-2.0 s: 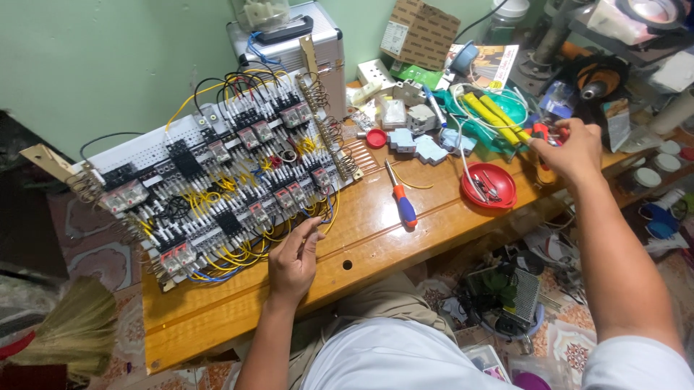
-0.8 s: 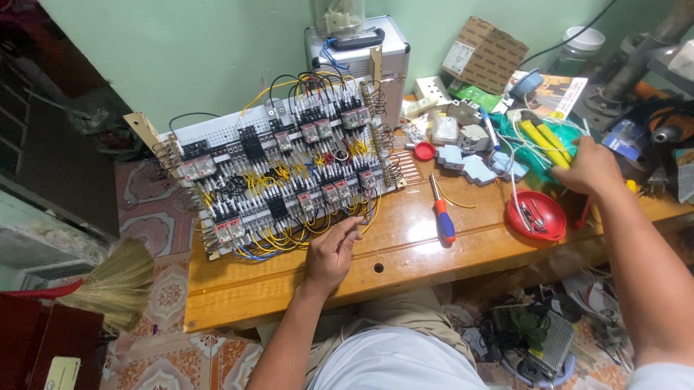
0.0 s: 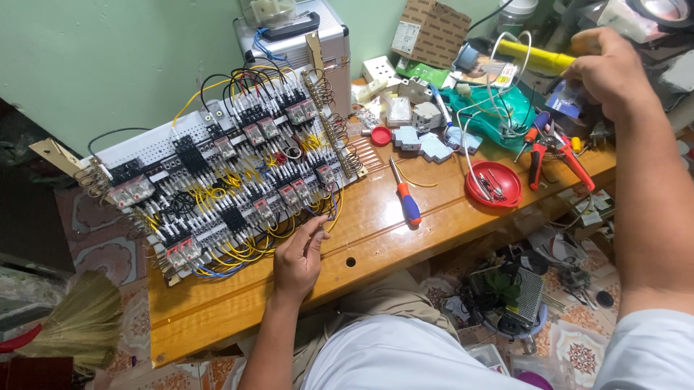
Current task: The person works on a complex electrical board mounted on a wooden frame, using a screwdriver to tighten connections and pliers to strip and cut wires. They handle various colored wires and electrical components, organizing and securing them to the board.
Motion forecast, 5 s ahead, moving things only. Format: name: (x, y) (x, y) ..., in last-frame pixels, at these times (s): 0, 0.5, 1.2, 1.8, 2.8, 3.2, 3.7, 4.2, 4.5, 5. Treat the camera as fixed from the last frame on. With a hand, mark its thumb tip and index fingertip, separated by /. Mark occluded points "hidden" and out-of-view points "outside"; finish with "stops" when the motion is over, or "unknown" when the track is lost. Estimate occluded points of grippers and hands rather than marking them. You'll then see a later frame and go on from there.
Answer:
yellow-handled crimping pliers: (534, 57) (548, 81) (569, 116) (426, 201) (373, 214) (376, 213) (376, 213) (375, 216) (379, 220) (372, 222)
short yellow wire: (327, 221) (327, 222) (312, 229) (292, 238) (299, 255) (298, 253) (297, 255) (296, 259) (302, 266) (293, 266)
left hand: (322, 235)/(323, 218) (320, 231)/(326, 216) (314, 231)/(315, 214) (289, 247)/(290, 226) (304, 254)/(310, 239) (302, 255)/(309, 241) (301, 257)/(308, 242) (301, 260)/(308, 247) (308, 267)/(314, 253) (306, 264)/(311, 245)

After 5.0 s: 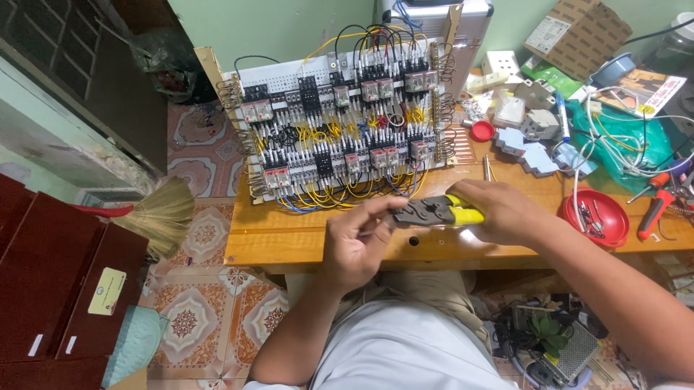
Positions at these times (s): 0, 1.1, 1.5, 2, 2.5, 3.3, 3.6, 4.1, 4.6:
yellow-handled crimping pliers: (451, 210) (427, 199) (423, 212) (425, 206) (419, 210) (395, 226) (403, 225) stops
short yellow wire: (381, 218) (358, 206) (349, 211) (344, 190) (324, 187) (369, 199) (404, 198) (415, 199) (423, 199)
left hand: (392, 220)/(403, 205) (363, 210)/(376, 192) (352, 216)/(364, 198) (350, 203)/(353, 173) (322, 188)/(324, 181) (361, 197)/(377, 194) (392, 201)/(408, 188) (421, 200)/(416, 188) (425, 199)/(428, 187)
right hand: (474, 224)/(455, 200) (461, 206)/(449, 183) (466, 233)/(435, 192) (462, 232)/(436, 192) (450, 240)/(439, 207) (422, 245)/(415, 212) (417, 222)/(415, 196) (433, 201)/(423, 208) (437, 197)/(428, 204)

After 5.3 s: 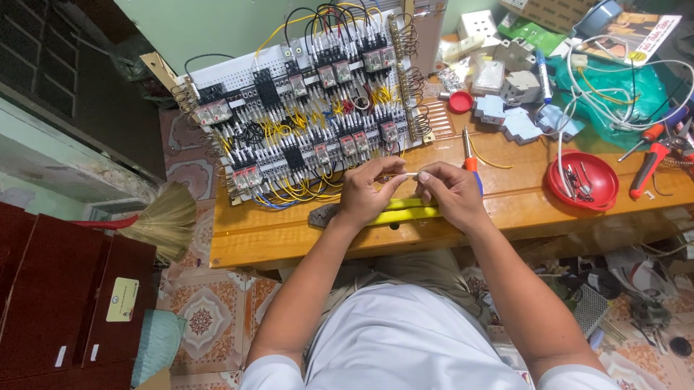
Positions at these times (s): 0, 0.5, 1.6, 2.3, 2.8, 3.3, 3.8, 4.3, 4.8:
red-handled wire stripper: (666, 158) (666, 158) (666, 158) (674, 158) outside (590, 156) (322, 203) (281, 224) (283, 234)
short yellow wire: (403, 177) (407, 177) (381, 160) (380, 164) (382, 164) (340, 159) (252, 201) (228, 244) (220, 256)
left hand: (406, 175)/(405, 161) (407, 177)/(405, 162) (379, 159)/(387, 163) (385, 168)/(388, 159) (385, 169)/(389, 164) (344, 166)/(349, 160) (253, 204)/(253, 194) (235, 236)/(237, 231) (224, 247)/(231, 252)
right hand: (421, 174)/(414, 178) (418, 178)/(412, 180) (488, 162)/(486, 159) (633, 167)/outside outside (578, 201)/(610, 144) (321, 225)/(292, 185) (279, 248)/(243, 222) (280, 258)/(242, 232)

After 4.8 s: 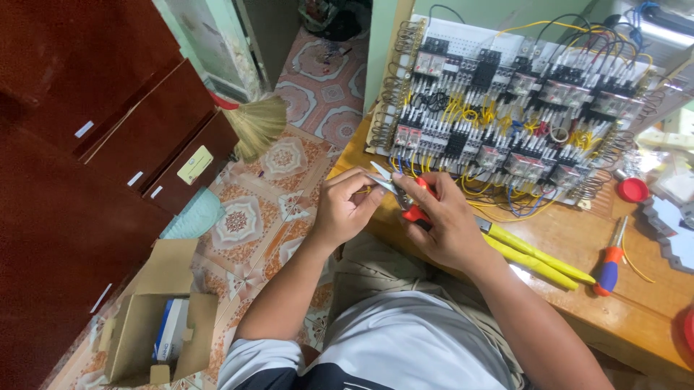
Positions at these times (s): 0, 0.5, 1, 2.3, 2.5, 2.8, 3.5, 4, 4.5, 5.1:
red-handled wire stripper: (413, 200) (407, 205) (390, 218) (398, 213) (498, 249) outside outside outside stops
short yellow wire: (375, 186) (362, 193) (348, 192) (321, 184) (321, 184) hidden hidden hidden (362, 186) (361, 194)
left hand: (385, 182)/(385, 189) (373, 192)/(374, 199) (355, 196)/(356, 205) (324, 186)/(324, 168) (319, 188)/(320, 183) (314, 185)/(316, 180) (300, 184)/(309, 185) (300, 188)/(307, 180) (362, 188)/(361, 182) (362, 196)/(365, 192)
right hand: (404, 220)/(397, 178) (392, 226)/(384, 185) (377, 237)/(366, 184) (394, 210)/(378, 199) (480, 262)/(468, 213) outside outside outside (682, 189)/(676, 181) (659, 172)/(649, 176)

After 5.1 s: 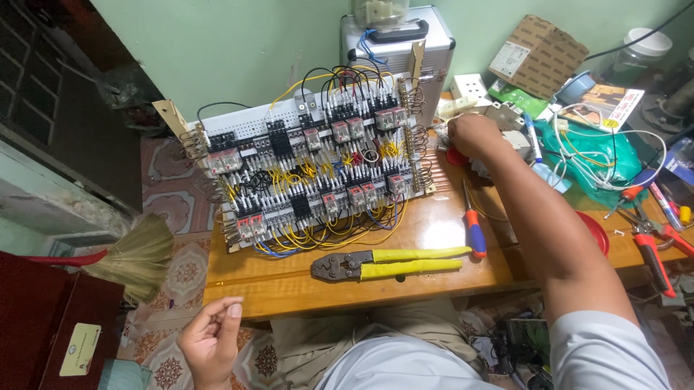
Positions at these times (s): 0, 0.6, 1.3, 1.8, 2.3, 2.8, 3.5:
short yellow wire: (234, 304) (256, 291) (277, 262) (366, 231) (370, 235) (372, 238) (373, 240)
small metal crimp terminal: hidden (461, 134) (444, 155) (375, 220) (376, 226) (377, 228) (377, 235)
left hand: (235, 307)/(238, 299) (258, 296)/(266, 287) (276, 269)/(276, 253) (366, 231)/(373, 222) (371, 236)/(377, 227) (371, 238)/(377, 228) (375, 247)/(378, 228)
right hand: (459, 134)/(458, 139) (474, 135)/(463, 128) (448, 155)/(451, 142) (381, 212)/(378, 210) (381, 217)/(378, 217) (381, 222)/(378, 219) (381, 240)/(383, 223)

